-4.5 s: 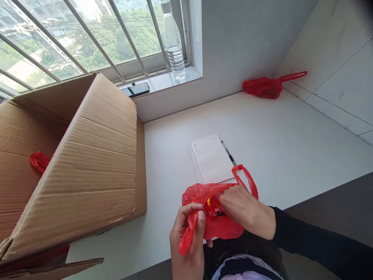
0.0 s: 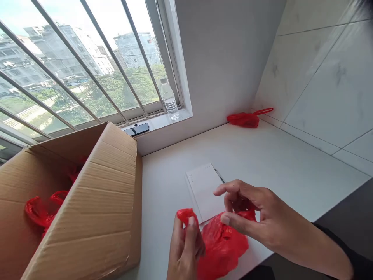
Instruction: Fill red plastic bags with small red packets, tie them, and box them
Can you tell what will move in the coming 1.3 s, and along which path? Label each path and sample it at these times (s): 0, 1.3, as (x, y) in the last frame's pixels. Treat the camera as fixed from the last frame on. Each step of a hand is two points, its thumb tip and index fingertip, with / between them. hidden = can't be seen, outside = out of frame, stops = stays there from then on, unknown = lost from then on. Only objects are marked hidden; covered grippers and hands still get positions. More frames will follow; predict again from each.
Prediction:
red plastic bag of packets: (220, 245) (212, 238)
right hand: (225, 217)/(215, 203) (225, 225)/(228, 230)

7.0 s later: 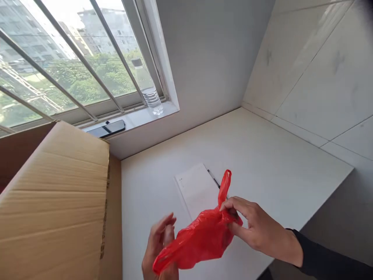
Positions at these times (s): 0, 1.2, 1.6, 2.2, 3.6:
red plastic bag of packets: (203, 237) outside outside outside outside
left hand: (170, 231)/(171, 218) (174, 278)/(176, 275) (187, 271)/(190, 267) (173, 273)/(173, 265) outside
right hand: (229, 222)/(224, 221) (231, 243)/(229, 248) (219, 247)/(221, 253) (221, 238)/(221, 242) outside

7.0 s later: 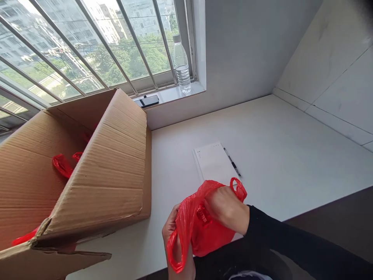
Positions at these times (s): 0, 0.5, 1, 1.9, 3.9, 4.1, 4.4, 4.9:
red plastic bag of packets: (204, 222) (204, 221) (209, 221) (213, 220) hidden (222, 216) (221, 214) (218, 202)
left hand: (196, 215)/(191, 205) (197, 216)/(192, 203) (200, 213)/(195, 204) (204, 210)/(201, 198) unknown

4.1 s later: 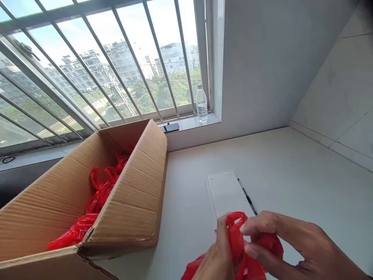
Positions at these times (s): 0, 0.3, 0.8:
red plastic bag of packets: (239, 255) (238, 253) (235, 239)
left hand: (250, 253)/(238, 219) (243, 237)/(245, 253) (238, 230)/(240, 235)
right hand: (247, 248)/(245, 244) (243, 225)/(227, 207) (251, 218)/(243, 226)

